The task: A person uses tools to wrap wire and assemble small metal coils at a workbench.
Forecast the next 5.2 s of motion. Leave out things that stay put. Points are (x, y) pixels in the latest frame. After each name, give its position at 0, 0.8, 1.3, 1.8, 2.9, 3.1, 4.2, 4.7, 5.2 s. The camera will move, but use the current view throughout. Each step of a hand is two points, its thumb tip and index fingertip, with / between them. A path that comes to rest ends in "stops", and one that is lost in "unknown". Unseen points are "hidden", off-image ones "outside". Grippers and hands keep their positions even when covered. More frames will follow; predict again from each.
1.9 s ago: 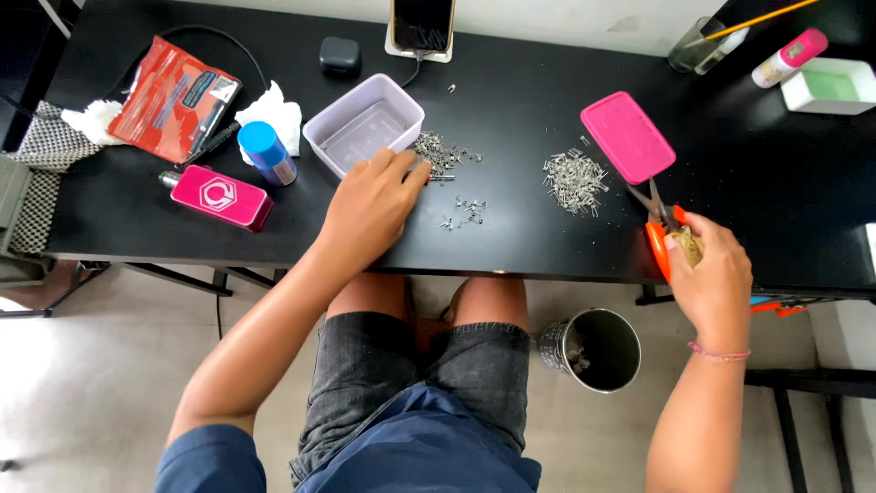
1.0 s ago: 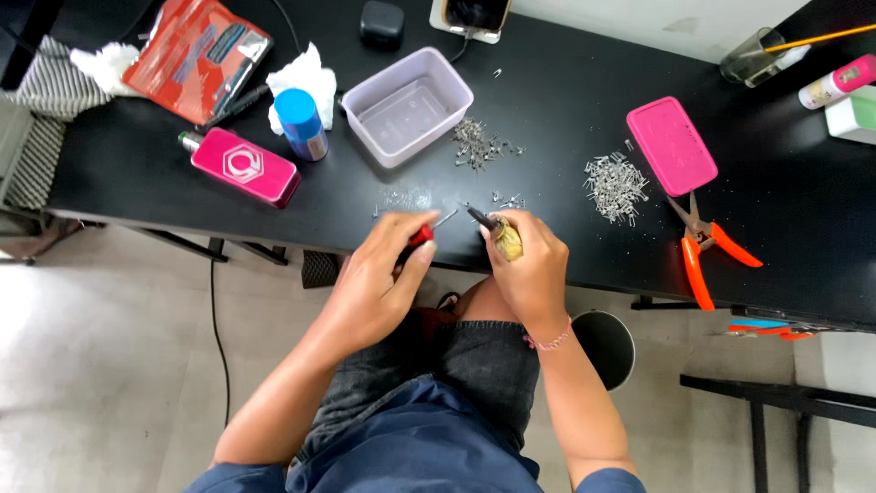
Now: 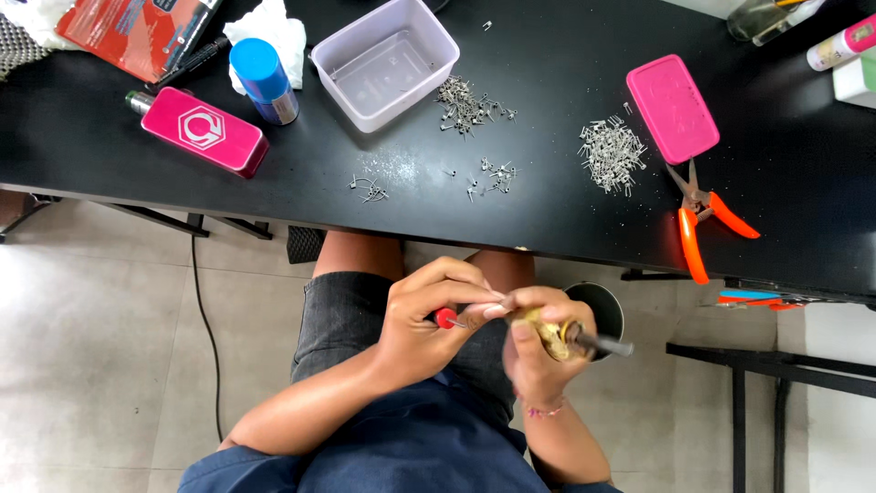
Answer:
yellow-handled pliers: (564, 337) (570, 335) (577, 350) (546, 327) (523, 338) (521, 340) (512, 339) stops
small red screwdriver: (446, 318) (450, 340) (471, 341) (458, 316) (447, 295) (446, 296) (439, 304) stops
small wire coil: hidden hidden (508, 340) hidden (495, 287) (495, 287) (489, 294) stops
left hand: (502, 303)/(502, 298) (498, 341)/(503, 305) (491, 346)/(498, 340) (489, 322)/(490, 310) (483, 289)/(488, 290) (483, 288)/(487, 291) (473, 296)/(484, 295) (479, 300)/(483, 305) (477, 296)/(480, 306)
right hand: (511, 318)/(539, 320) (532, 330)/(552, 324) (536, 339)/(561, 334) (518, 331)/(535, 315) (519, 342)/(527, 336) (516, 342)/(528, 337) (521, 349)/(528, 341) (516, 351)/(524, 342) (524, 354)/(527, 344)

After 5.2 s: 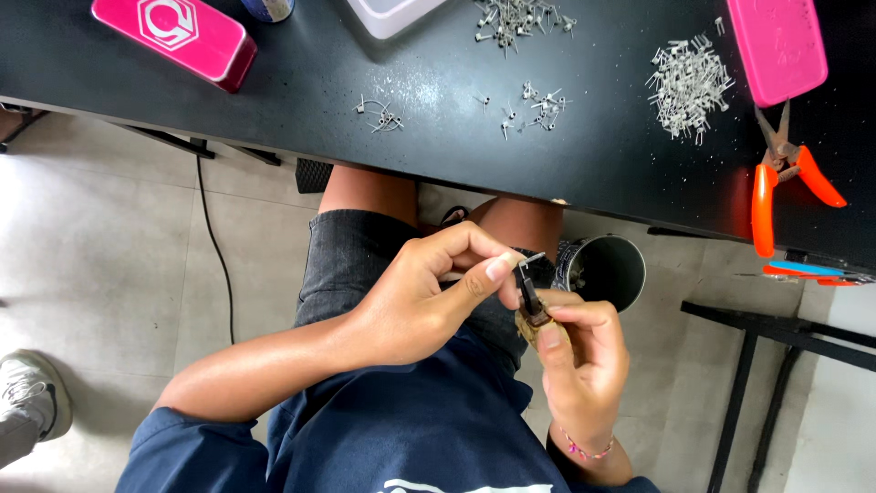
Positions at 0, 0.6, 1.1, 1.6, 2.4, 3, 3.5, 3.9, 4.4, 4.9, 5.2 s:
yellow-handled pliers: (537, 316) (548, 316) (548, 316) (548, 320) (550, 321) (554, 319) (554, 317) (552, 321) (556, 331) (557, 332) (559, 340)
small red screwdriver: (458, 275) (464, 271) hidden hidden hidden (486, 278) (484, 272) (485, 271) (486, 269) (486, 268) (497, 286)
small wire coil: (523, 264) (530, 266) (531, 255) (523, 261) (531, 270) (539, 273) (537, 269) (534, 275) (539, 276) (539, 277) (544, 286)
left hand: (505, 267)/(507, 277) (508, 267)/(525, 268) (508, 256)/(527, 239) (498, 260)/(524, 248) (497, 269)/(530, 260) (506, 276)/(529, 258) (512, 271)/(526, 263) (513, 274)/(536, 261) (525, 277)/(525, 272) (526, 276)/(524, 274) (514, 277)/(531, 280)
right hand: (550, 330)/(554, 317) (543, 333)/(563, 323) (543, 329)/(564, 328) (541, 334)/(564, 334) (546, 338)/(568, 332) (550, 333)/(572, 328) (551, 329)/(571, 325) (549, 338)/(570, 334) (558, 345)/(576, 340) (560, 346)/(578, 344) (569, 355)/(583, 350)

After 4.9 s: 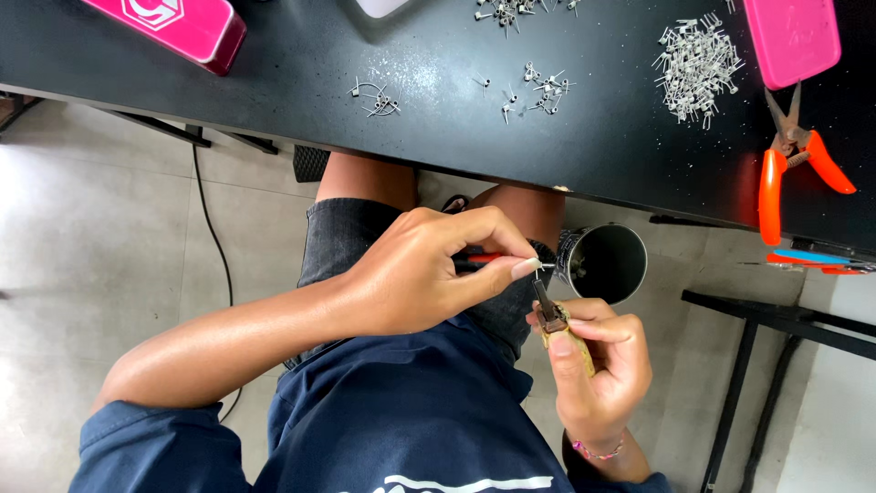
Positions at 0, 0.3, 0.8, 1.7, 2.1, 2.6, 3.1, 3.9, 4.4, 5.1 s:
yellow-handled pliers: (556, 323) (560, 331) (577, 364) (596, 400) (617, 389) (602, 355) (560, 370) (563, 350) (561, 352) (569, 352)
small red screwdriver: (483, 259) (495, 277) (489, 324) (512, 351) (481, 330) (478, 326) (474, 323) (499, 287) (496, 293) (500, 303)
small wire coil: (538, 267) (544, 276) (544, 339) (518, 351) (515, 356) hidden hidden (570, 297) (568, 302) (571, 309)
left hand: (524, 266)/(523, 265) (512, 268)/(530, 271) (527, 342)/(538, 335) (505, 338)/(508, 344) (501, 346)/(506, 354) (512, 342)/(532, 313) (531, 353)/(515, 357) (557, 303)/(548, 303) (561, 300)/(547, 309) (561, 310)/(545, 316)
right hand: (559, 338)/(577, 335) (568, 346)/(582, 342) (592, 361)/(587, 340) (555, 396)/(571, 383) (562, 393)/(586, 376) (580, 372)/(592, 351) (569, 380)/(572, 362) (565, 371)/(585, 354) (560, 374)/(579, 360) (583, 374)/(589, 355)

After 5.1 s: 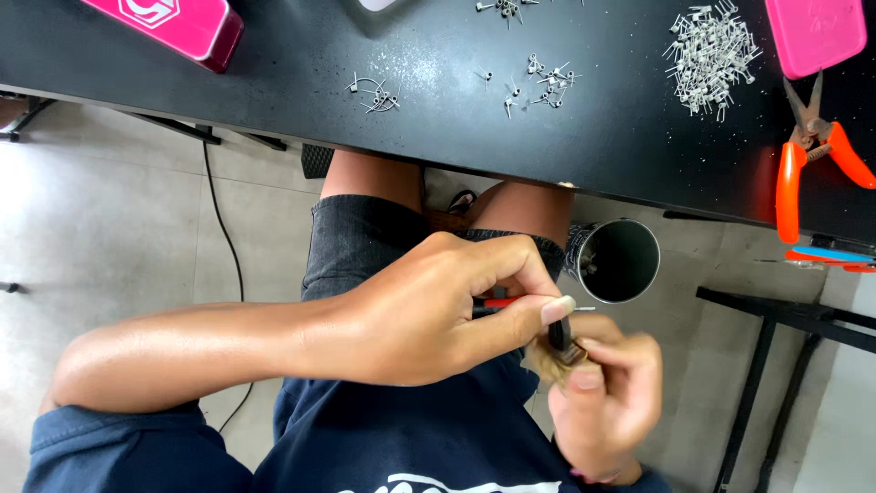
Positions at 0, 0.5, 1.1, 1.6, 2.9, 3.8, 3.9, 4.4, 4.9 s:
yellow-handled pliers: (565, 355) (605, 380) (575, 478) (586, 474) (584, 406) (504, 308) (519, 303) stops
orange-handled cutters: (812, 145) (812, 145) (812, 145) (812, 145) (812, 145) (812, 145) (812, 145) (856, 140) (619, 229)
small red screwdriver: (498, 303) (462, 345) (491, 357) (501, 367) (502, 347) (481, 298) (491, 289) (530, 219) (584, 181)
small wire coil: (574, 308) hidden hidden hidden hidden hidden (565, 308) (601, 239) (657, 183)
left hand: (561, 310)/(545, 316) (506, 408)/(547, 370) (490, 455)/(492, 389) (523, 423)/(555, 407) (529, 396)/(552, 394) (535, 276)/(552, 304) (551, 281)/(560, 299) (596, 235)/(600, 229) (640, 173)/(651, 176)
right hand: (587, 374)/(594, 354) (665, 359)/(625, 351) (529, 433)/(590, 486) (549, 431)/(605, 476) (535, 399)/(584, 389) (490, 304)/(504, 271) (573, 263)/(592, 247) (818, 154)/outside (630, 275)/(663, 213)

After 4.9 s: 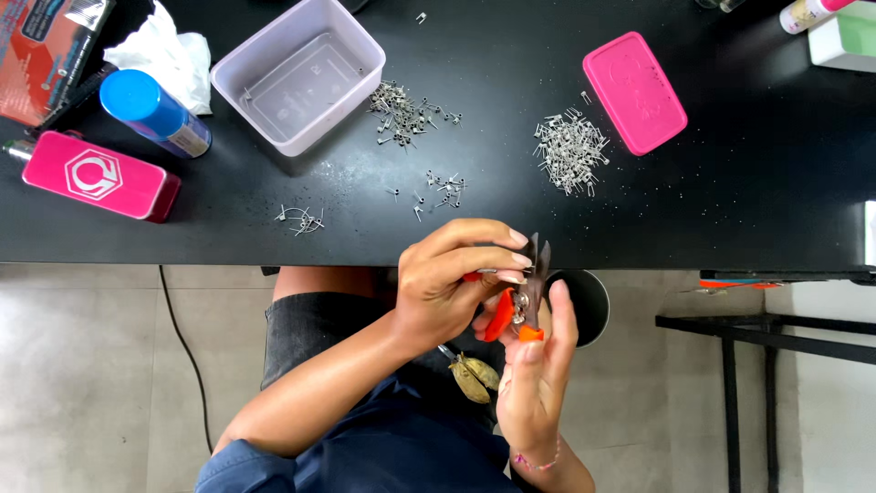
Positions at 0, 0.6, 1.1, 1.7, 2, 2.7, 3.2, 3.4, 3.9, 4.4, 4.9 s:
orange-handled cutters: (521, 304) (515, 306) (516, 296) (516, 317) (513, 318) (515, 319) (540, 305) (600, 282) (671, 214) (658, 223) (658, 223)
small red screwdriver: (472, 277) (469, 273) (481, 256) (467, 273) (469, 276) (477, 277) (472, 253) (454, 256) (432, 247) (393, 299) (389, 310)
small wire coil: (527, 271) (522, 270) (533, 251) (522, 272) (523, 273) (533, 271) (528, 250) (513, 248) (475, 242) (439, 236) (442, 239)
left hand: (513, 264)/(520, 267) (511, 260)/(516, 261) (512, 239)/(525, 247) (503, 255)/(517, 263) (507, 259)/(518, 264) (506, 258)/(525, 267) (515, 245)/(520, 250) (474, 253)/(482, 251) (419, 238)/(440, 234) (422, 272)/(432, 258) (414, 284)/(425, 275)
right hand: (534, 344)/(554, 284) (523, 347)/(535, 291) (534, 322)/(542, 264) (535, 349)/(544, 291) (529, 353)/(539, 294) (530, 354)/(542, 297) (555, 331)/(572, 275) (603, 294)/(649, 252) (648, 212)/(704, 178) (503, 234)/(493, 229) (445, 239)/(442, 231)

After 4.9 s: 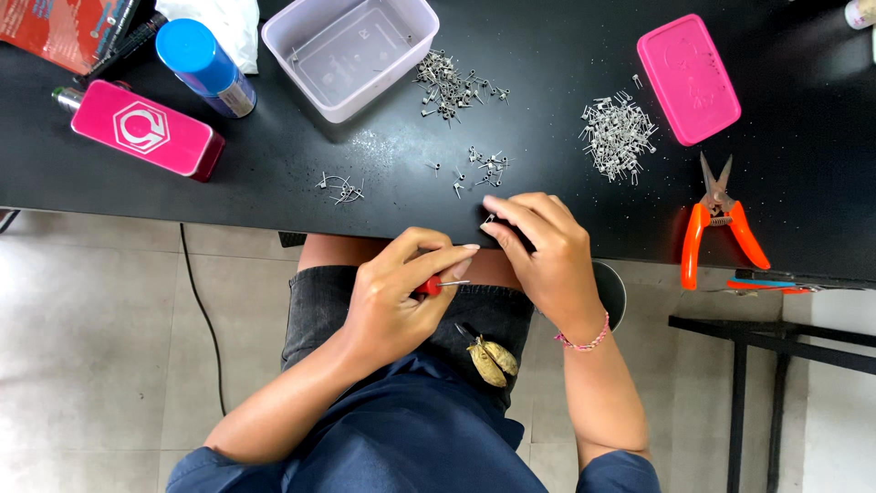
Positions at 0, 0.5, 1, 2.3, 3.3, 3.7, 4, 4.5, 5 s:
small red screwdriver: (431, 285) (435, 286) (456, 382) (442, 351) (412, 332) (417, 338) (416, 339) (414, 337) (409, 335)
small wire coil: (489, 218) (489, 221) (527, 370) hidden (481, 223) (476, 226) (477, 225) hidden hidden
left hand: (458, 261)/(471, 253) (462, 263)/(475, 255) (521, 384)/(515, 358) (498, 351)/(478, 289) (456, 300)/(455, 283) (465, 303)/(467, 292) (464, 306)/(466, 295) (457, 304)/(460, 296) (449, 303)/(457, 298)
right hand: (488, 219)/(485, 210) (490, 218)/(490, 214) (538, 376)/(543, 368) (538, 317)/(529, 323) (501, 230)/(492, 221) (495, 241)/(486, 230) (487, 229)/(482, 220) (542, 187)/(536, 183) (457, 185)/(458, 184)

